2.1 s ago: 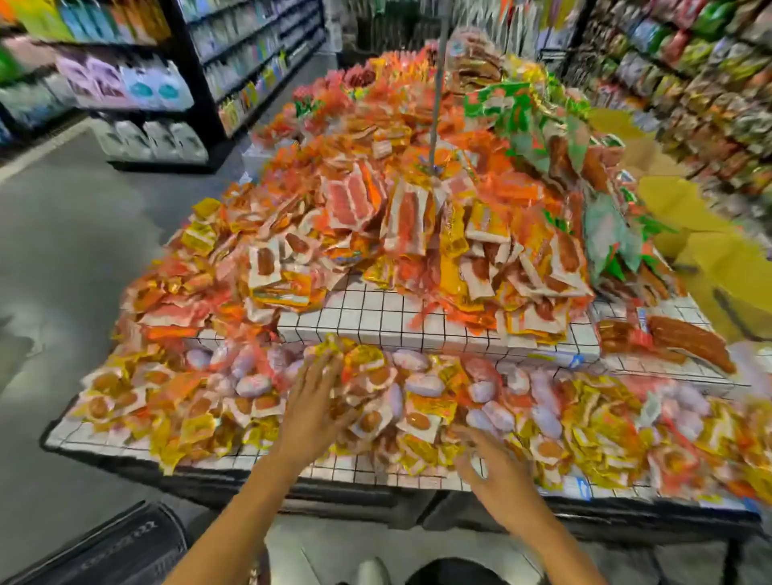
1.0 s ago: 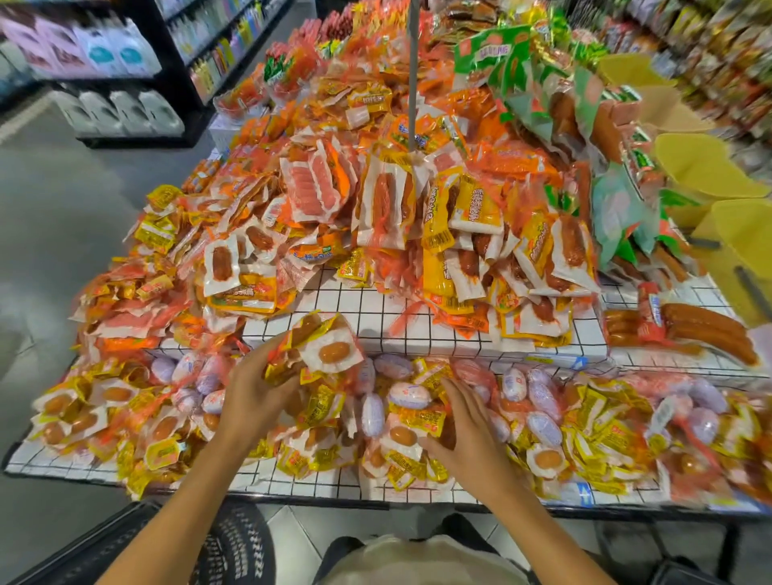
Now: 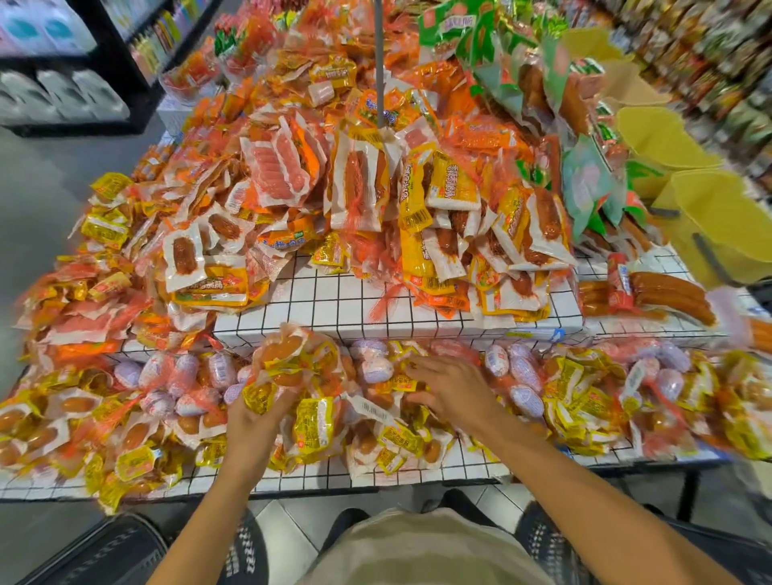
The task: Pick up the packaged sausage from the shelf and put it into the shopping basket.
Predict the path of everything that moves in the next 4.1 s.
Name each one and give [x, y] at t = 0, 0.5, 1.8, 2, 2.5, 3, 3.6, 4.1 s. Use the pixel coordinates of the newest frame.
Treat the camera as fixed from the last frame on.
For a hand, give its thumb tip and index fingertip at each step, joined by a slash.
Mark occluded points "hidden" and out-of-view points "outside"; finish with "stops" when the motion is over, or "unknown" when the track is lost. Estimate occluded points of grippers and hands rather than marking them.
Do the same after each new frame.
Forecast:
net bag of yellow sausage packets: [302, 392] [301, 394] [307, 377] [319, 386] [329, 389] [334, 390] [346, 379] [425, 389]
net bag of yellow sausage packets: [408, 396] [406, 390] [423, 361] [431, 371] [437, 371] [438, 378] [497, 389] [510, 416]
left hand: [296, 385]/[296, 394] [303, 387]/[301, 377] [301, 369]/[302, 365] [318, 379]/[311, 368] [330, 387]/[330, 375] [329, 376]/[323, 360] [329, 368]/[329, 351] [415, 381]/[406, 376]
right hand: [407, 403]/[404, 371] [422, 382]/[399, 353] [418, 325]/[452, 316] [431, 375]/[449, 361] [431, 395]/[466, 338] [438, 390]/[460, 356] [501, 363]/[521, 334] [514, 396]/[536, 378]

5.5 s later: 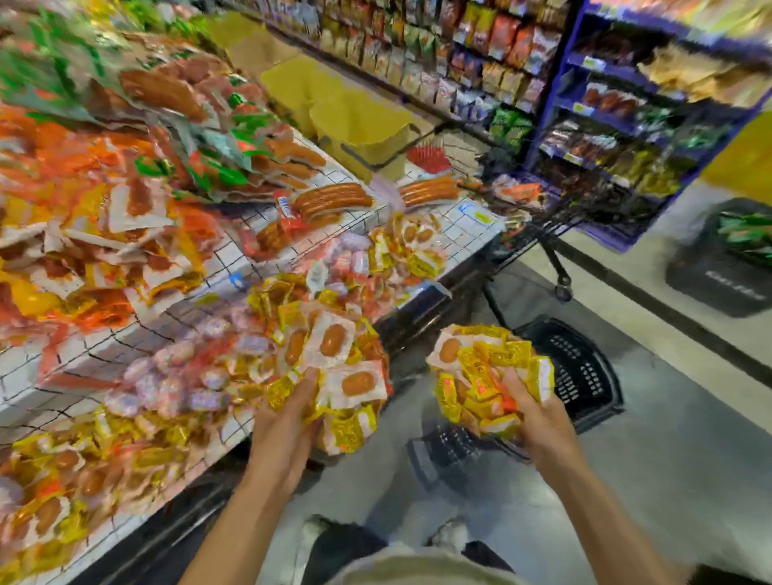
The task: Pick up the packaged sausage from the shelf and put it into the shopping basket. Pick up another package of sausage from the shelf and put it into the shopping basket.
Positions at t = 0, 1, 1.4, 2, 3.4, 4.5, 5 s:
net bag of yellow sausage packets: [334, 380] [522, 373] [510, 401] [501, 419] [590, 373] hidden hidden
net bag of yellow sausage packets: [487, 379] [595, 402] [550, 403] [527, 406] [616, 364] hidden hidden
left hand: [317, 375]/[315, 350] [518, 368]/[516, 367] [508, 396]/[502, 398] [498, 420]/[488, 418] [541, 401]/[520, 368] [259, 521]/[238, 493] [173, 455]/[155, 435]
right hand: [510, 375]/[499, 375] [604, 397]/[601, 399] [555, 398]/[556, 400] [526, 419]/[528, 422] [609, 378]/[590, 353] [329, 422]/[316, 397] [199, 364]/[194, 347]

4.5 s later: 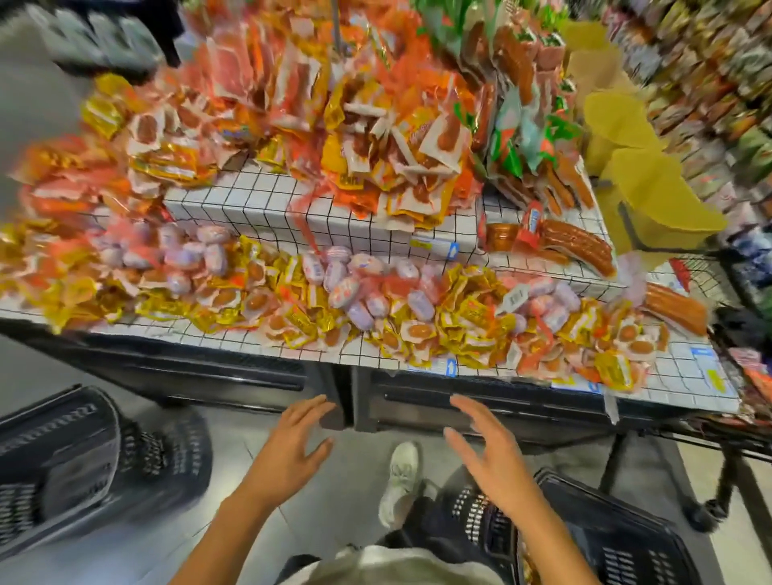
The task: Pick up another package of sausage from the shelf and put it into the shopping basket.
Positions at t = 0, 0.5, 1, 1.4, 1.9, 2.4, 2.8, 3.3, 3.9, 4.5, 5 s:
red net bag of purple mini sausages: [334, 273] [334, 273] [334, 273] [334, 269] [314, 249] [308, 254] [295, 246] [243, 242] outside outside outside
red net bag of purple mini sausages: [368, 299] [368, 299] [368, 299] [364, 291] [370, 298] [362, 287] [350, 257] [323, 270] [150, 340] outside outside
left hand: [331, 439]/[332, 403] [322, 336]/[322, 311] [313, 264]/[308, 244] [314, 243]/[319, 249] [293, 205]/[306, 205] [279, 218]/[295, 219] [268, 205]/[282, 204] [202, 189]/[224, 192] outside outside outside
right hand: [444, 428]/[446, 396] [383, 288]/[386, 272] [392, 262]/[385, 263] [402, 264]/[394, 262] [380, 278]/[384, 262] [377, 251]/[364, 254] [379, 221]/[364, 227] [339, 208]/[321, 211] [119, 280]/[96, 291] outside outside

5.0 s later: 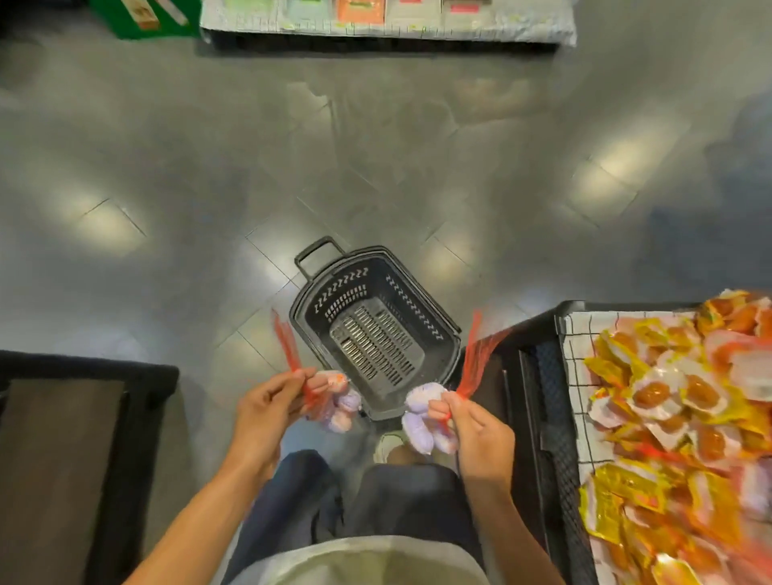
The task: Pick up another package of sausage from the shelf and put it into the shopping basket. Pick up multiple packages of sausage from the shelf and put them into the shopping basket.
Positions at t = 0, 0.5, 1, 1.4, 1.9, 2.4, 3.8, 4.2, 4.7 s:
red net bag of purple mini sausages: [332, 400] [371, 353] [379, 368] [381, 372] [382, 375] [382, 375] [382, 375] hidden hidden
red net bag of purple mini sausages: [429, 419] [405, 354] [402, 351] [407, 357] [408, 360] [408, 360] [408, 360] hidden hidden
left hand: [303, 376]/[316, 370] [364, 346]/[372, 345] [372, 370]/[378, 371] [376, 371]/[376, 370] [362, 357]/[363, 348] [304, 323]/[311, 286] outside outside outside
right hand: [451, 396]/[436, 403] [423, 344]/[414, 344] [412, 346]/[405, 349] [405, 370]/[403, 367] [399, 377]/[404, 366] [363, 347]/[382, 319] outside outside outside

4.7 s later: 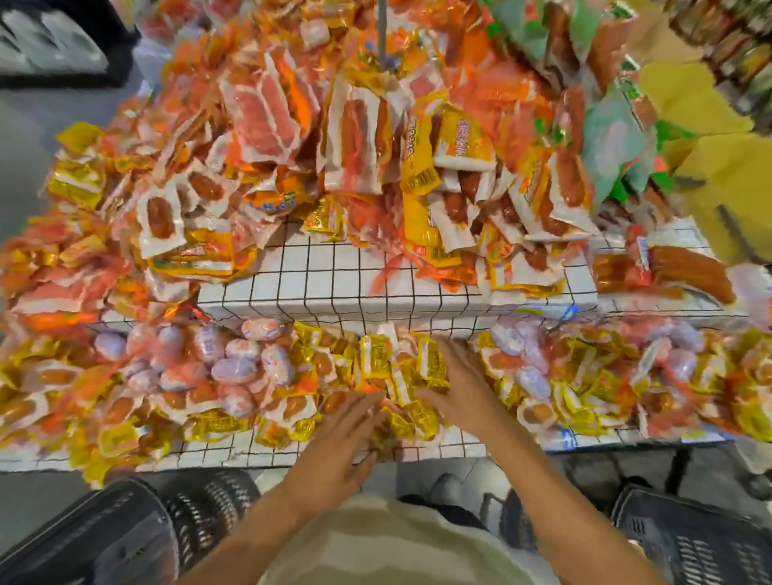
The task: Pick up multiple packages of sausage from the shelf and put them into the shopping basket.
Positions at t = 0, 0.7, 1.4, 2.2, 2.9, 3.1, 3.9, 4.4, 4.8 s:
net bag of yellow sausage packets: [401, 376] [402, 382] [410, 397] [419, 381] [426, 380] [423, 381] [389, 373] [322, 387] [304, 389]
net bag of yellow sausage packets with barcode tag: hidden hidden hidden hidden hidden hidden [451, 419] [451, 419] [401, 387]
left hand: [376, 452]/[387, 412] [398, 435]/[392, 398] [383, 439]/[384, 401] [411, 378]/[389, 368] [410, 388]/[396, 364] [399, 389]/[385, 364] [362, 375]/[370, 363] [283, 404]/[298, 383] [266, 407]/[270, 388]
right hand: [415, 389]/[434, 335] [402, 399]/[421, 340] [404, 385]/[422, 365] [441, 357]/[444, 336] [438, 390]/[451, 365] [444, 379]/[462, 375] [439, 343]/[442, 346] [451, 438]/[454, 438] [396, 380]/[405, 396]

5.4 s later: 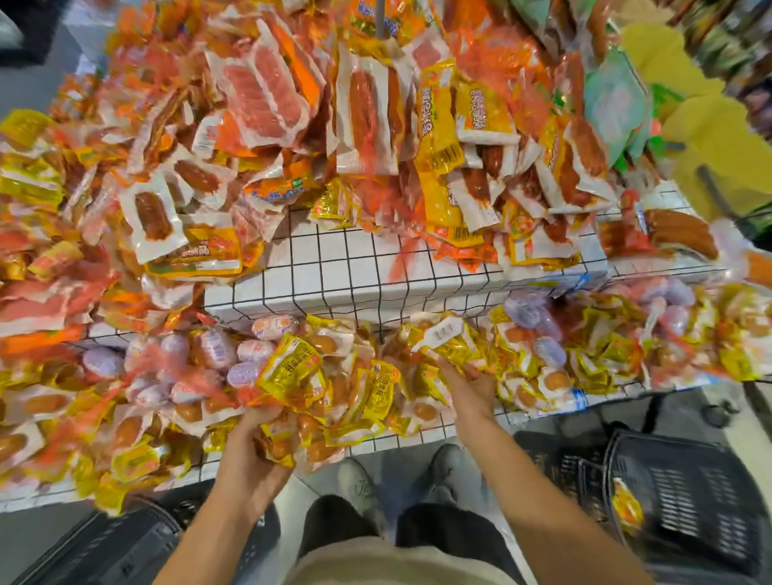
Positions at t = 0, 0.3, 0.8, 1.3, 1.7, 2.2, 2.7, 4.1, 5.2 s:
net bag of yellow sausage packets: [323, 388] [336, 405] [486, 537] outside outside outside [722, 510] [615, 474] outside
net bag of yellow sausage packets with barcode tag: [437, 365] [452, 388] outside outside outside outside outside [655, 488] outside
left hand: [283, 408]/[288, 391] [291, 420]/[296, 407] [379, 516]/[390, 526] [723, 583]/[756, 575] outside/[766, 532] outside [708, 506]/[695, 491] [601, 490]/[596, 468] outside
right hand: [436, 360]/[447, 366] [449, 379]/[464, 359] [635, 496]/[618, 427] outside outside outside [769, 567]/outside [621, 506]/[623, 500] outside

